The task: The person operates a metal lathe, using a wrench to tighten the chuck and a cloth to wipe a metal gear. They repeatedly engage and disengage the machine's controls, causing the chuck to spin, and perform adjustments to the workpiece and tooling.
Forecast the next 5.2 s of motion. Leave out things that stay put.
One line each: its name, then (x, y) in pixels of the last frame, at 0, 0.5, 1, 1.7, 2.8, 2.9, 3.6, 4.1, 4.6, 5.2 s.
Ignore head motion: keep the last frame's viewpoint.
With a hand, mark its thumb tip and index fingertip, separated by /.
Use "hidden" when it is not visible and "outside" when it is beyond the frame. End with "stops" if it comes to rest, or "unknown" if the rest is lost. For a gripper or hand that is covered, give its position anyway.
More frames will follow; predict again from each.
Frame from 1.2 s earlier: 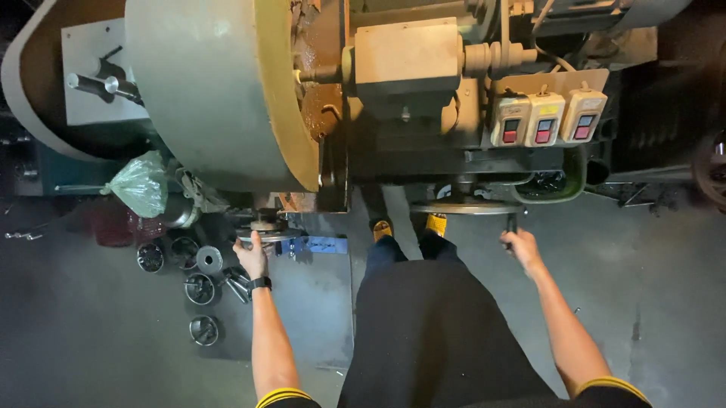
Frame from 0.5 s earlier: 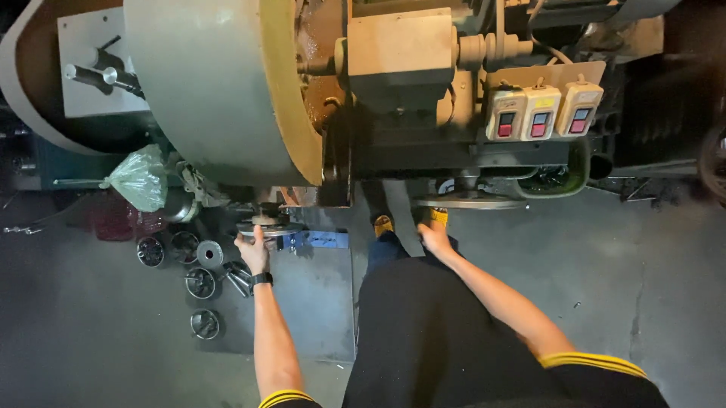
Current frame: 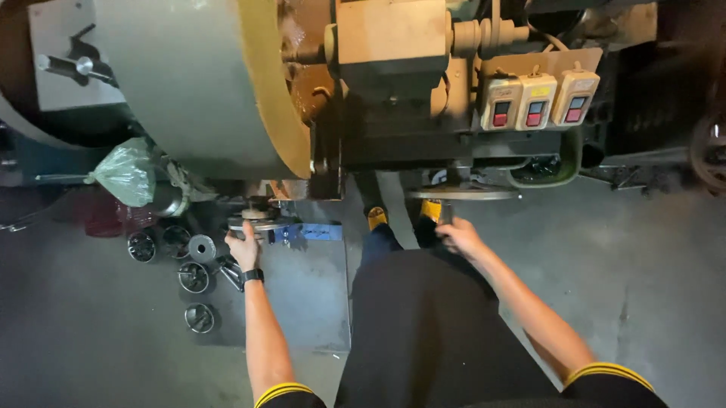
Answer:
large metal handwheel: (464, 194) (493, 181) (493, 181) (493, 181) (444, 181) (442, 181) (444, 185) (450, 191) (443, 184) (443, 184)
grinding spindle carriage: (391, 41) (387, 39) (387, 39) (387, 39) (438, 61) (446, 64) (501, 56) (530, 26) (481, 25) (481, 25)
cylindrical steel plug gauge: (96, 70) (96, 70) (96, 70) (96, 70) (96, 70) (96, 70) (96, 70) (96, 70) (239, 182) (284, 170)
left hand: (245, 222)/(232, 232) (413, 219)/(410, 209) (494, 158)/(510, 124) (411, 183)/(397, 161) unknown
right hand: (439, 228)/(440, 225) (505, 216)/(508, 218) (538, 156)/(545, 125) (541, 155)/(535, 129) (403, 209)/(409, 217) (421, 217)/(423, 227) (408, 220)/(418, 220) (454, 220)/(458, 219) (337, 233)/(338, 213) (280, 177)/(280, 162)

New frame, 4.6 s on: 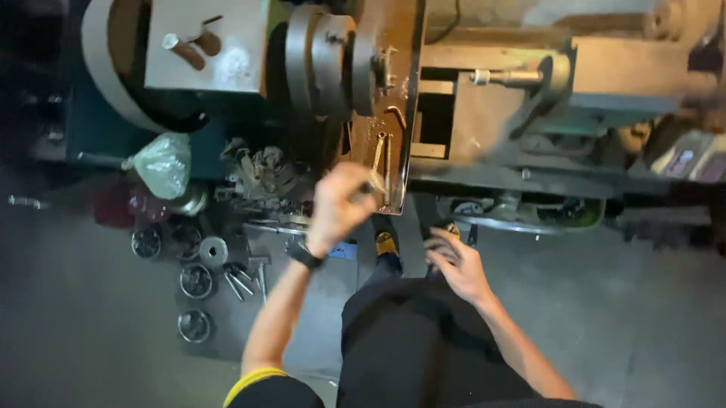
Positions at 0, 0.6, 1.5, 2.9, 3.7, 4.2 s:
cylindrical steel plug gauge: (365, 189) (413, 186) (400, 81) (395, 74) (394, 70) (435, 107)
left hand: (374, 191)/(375, 180) (400, 189)/(417, 155) (315, 20)/(311, 6) (319, 21)/(316, 4) (320, 28)/(317, 8) (312, 35)/(313, 10)
right hand: (429, 254)/(431, 234) (408, 189)/(410, 174) (395, 78)/(400, 63) (414, 3)/(374, 22) (411, 2)/(367, 25) (425, 95)/(425, 95)

